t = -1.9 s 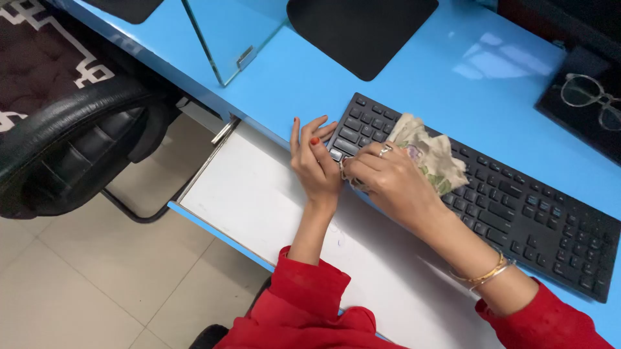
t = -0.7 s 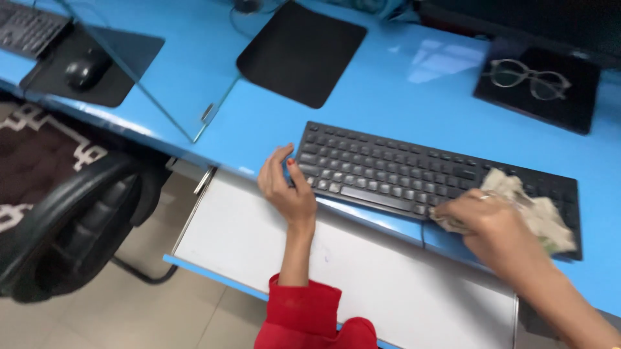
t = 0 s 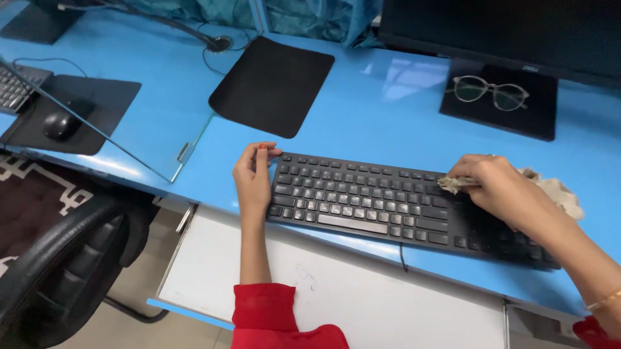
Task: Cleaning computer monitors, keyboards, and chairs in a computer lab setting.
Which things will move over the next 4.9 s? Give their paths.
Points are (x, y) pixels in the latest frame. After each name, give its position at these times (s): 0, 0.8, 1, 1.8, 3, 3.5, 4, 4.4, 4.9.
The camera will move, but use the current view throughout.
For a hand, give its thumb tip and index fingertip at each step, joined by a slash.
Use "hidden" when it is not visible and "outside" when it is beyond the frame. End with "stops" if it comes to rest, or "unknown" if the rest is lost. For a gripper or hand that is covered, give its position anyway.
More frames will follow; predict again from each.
cream floral cloth: (539, 192) (425, 171) (396, 164) (350, 142) (515, 195) (497, 193) (489, 189) (482, 189) (441, 186)
left hand: (262, 147)/(274, 147) (248, 143)/(264, 143) (246, 143)/(262, 143) (240, 146)/(248, 143) (242, 147)/(251, 145) (241, 147)/(251, 145) (241, 147)/(250, 145) stops
right hand: (470, 188)/(447, 180) (373, 170)/(356, 158) (338, 164)/(326, 155) (308, 110)/(304, 102) (433, 195)/(436, 178) (425, 190)/(426, 172) (418, 192)/(415, 177) (407, 187)/(409, 176) (370, 185)/(368, 171)

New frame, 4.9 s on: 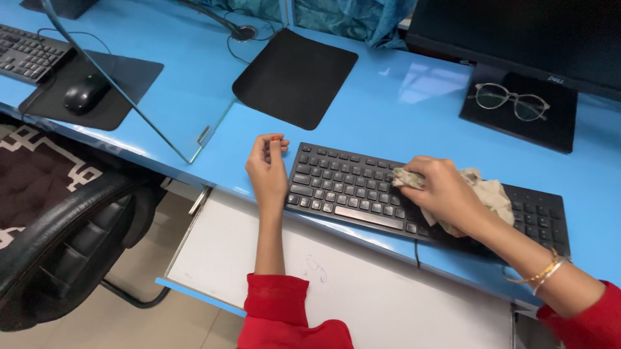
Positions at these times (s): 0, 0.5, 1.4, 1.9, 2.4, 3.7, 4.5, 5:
cream floral cloth: (475, 196) (414, 183) (364, 169) (345, 161) (528, 213) (523, 228) (442, 193) (388, 170)
left hand: (274, 139)/(282, 138) (264, 140)/(272, 139) (264, 140)/(272, 139) (260, 139)/(270, 138) (261, 138)/(272, 138) (259, 138)/(271, 138) (260, 135)/(272, 136) (274, 126)/(278, 133)
right hand: (402, 189)/(401, 174) (348, 180)/(348, 168) (305, 168)/(306, 154) (289, 152)/(286, 138) (462, 206)/(456, 195) (442, 215)/(442, 202) (364, 190)/(362, 181) (309, 172)/(307, 155)

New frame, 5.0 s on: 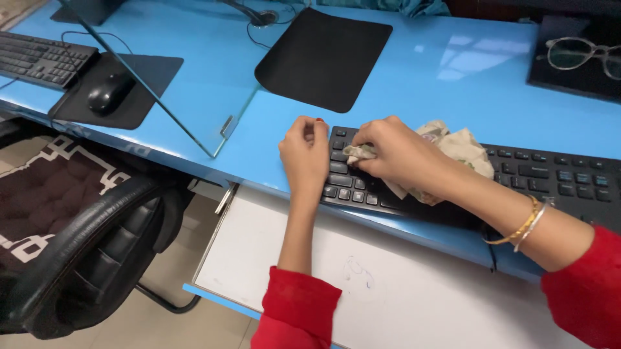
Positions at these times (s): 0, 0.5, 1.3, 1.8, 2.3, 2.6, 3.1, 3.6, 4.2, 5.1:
cream floral cloth: (446, 155) (425, 153) outside outside outside outside (543, 178) (467, 152) (420, 144) (571, 170)
left hand: (319, 120)/(322, 128) (335, 112)/(330, 129) (337, 110)/(332, 138) (341, 106)/(336, 135) (344, 110)/(334, 130) (346, 114)/(334, 131) (342, 111)/(330, 130) (338, 108)/(326, 127) (347, 118)/(335, 126) (355, 112)/(341, 127)
right hand: (358, 164)/(354, 147) (348, 159)/(338, 145) (552, 196)/(540, 181) (605, 212)/(583, 196) (568, 221)/(557, 211) (525, 204)/(510, 189) (447, 186)/(440, 175) (381, 164)/(369, 153) (341, 159)/(325, 144) (450, 176)/(454, 161)

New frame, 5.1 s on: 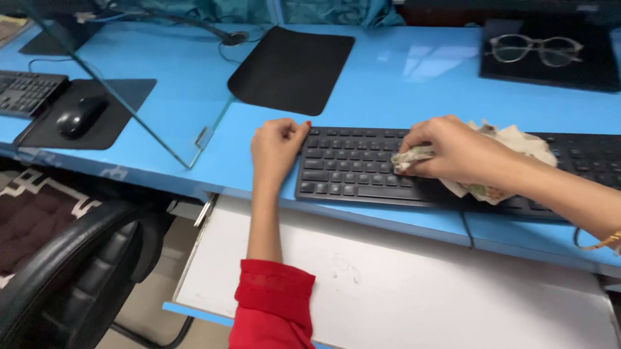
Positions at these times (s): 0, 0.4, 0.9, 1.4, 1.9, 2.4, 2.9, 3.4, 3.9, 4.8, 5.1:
cream floral cloth: (500, 155) (601, 174) outside (616, 213) (513, 186) (393, 162) (381, 172) outside (620, 166) (540, 323) (532, 313)
black keyboard: (461, 171) (461, 171) (461, 171) (461, 171) (461, 171) (461, 171) (461, 171) (461, 171) (494, 161) (422, 285) (417, 268)
left hand: (310, 123)/(299, 139) (303, 121)/(295, 137) (302, 123)/(293, 142) (298, 125)/(288, 142) (297, 126)/(286, 143) (299, 124)/(290, 141) (301, 125)/(291, 139) (308, 130)/(300, 145) (378, 212)/(393, 114) (309, 309)/(338, 221) (306, 294)/(333, 206)
right hand: (398, 173)/(402, 159) (483, 181)/(483, 169) (522, 205)/(516, 194) (501, 219)/(495, 209) (418, 200)/(409, 187) (315, 179)/(305, 171) (318, 216)/(304, 213) (553, 225)/(521, 200) outside outside/(523, 271) outside/(516, 258)

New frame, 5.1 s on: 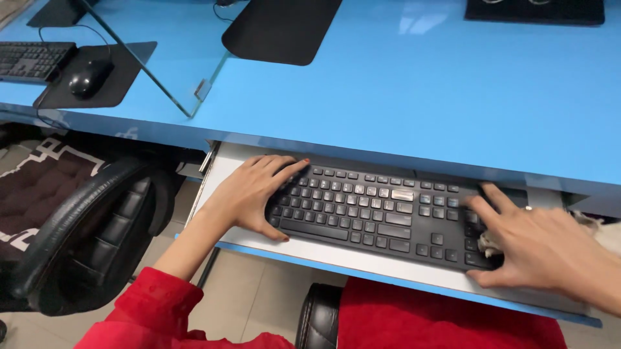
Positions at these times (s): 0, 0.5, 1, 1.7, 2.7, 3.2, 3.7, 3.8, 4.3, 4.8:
cream floral cloth: (493, 244) (558, 111) (604, 126) outside outside (544, 164) (477, 151) stops
black keyboard: (388, 213) (356, 234) (356, 234) (356, 234) (356, 234) (356, 234) (356, 234) (350, 216) (361, 192) hidden
white sliding keyboard tray with blue front: (378, 218) (378, 218) (378, 218) (378, 218) (378, 218) (378, 218) (346, 218) (348, 218) (355, 198) (354, 170)
black mouse pad: (263, 39) (263, 39) (276, 50) (583, 152) (546, 95) stops
black wired mouse: hidden hidden hidden outside (609, 128) (607, 98) stops
left hand: (283, 240)/(303, 157) (303, 128)/(303, 99) (289, 89)/(294, 85) outside outside (405, 158)/(398, 134) (359, 243)/(335, 195) (362, 243)/(334, 192) (364, 205)/(342, 159) (365, 156)/(345, 128)
right hand: (475, 278)/(477, 195) (512, 114)/(525, 101) (493, 126)/(503, 105) outside (587, 149)/outside (458, 146)/(468, 119) (420, 172)/(421, 136) (420, 179)/(423, 136) (420, 185)/(424, 167) (402, 194)/(421, 139)

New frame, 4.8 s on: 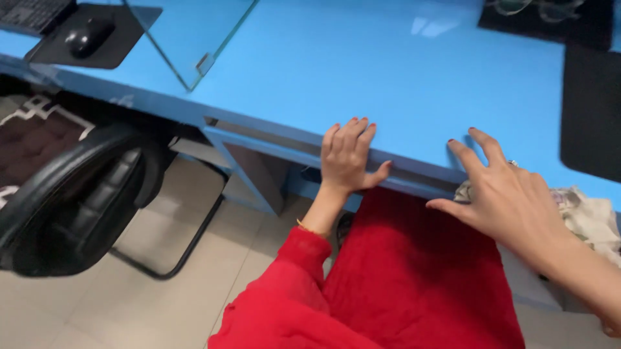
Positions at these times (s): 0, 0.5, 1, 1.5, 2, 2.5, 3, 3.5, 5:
cream floral cloth: (574, 218) (505, 76) (489, 92) (495, 117) (415, 34) (433, 95) (456, 56) (439, 66) outside
left hand: (393, 158)/(375, 123) (380, 93)/(356, 57) (379, 103)/(358, 60) (364, 77)/(350, 42) (350, 81)/(345, 63) (327, 72)/(325, 56) (328, 116)/(306, 68) (325, 102)/(304, 55) (327, 113)/(302, 63)
right hand: (431, 209)/(462, 148) (437, 119)/(450, 61) (457, 112)/(459, 64) (479, 116)/(494, 90) (466, 25)/(461, 12) (435, 88)/(443, 64) (410, 72)/(431, 32) (397, 81)/(415, 44) (288, 3)/outside

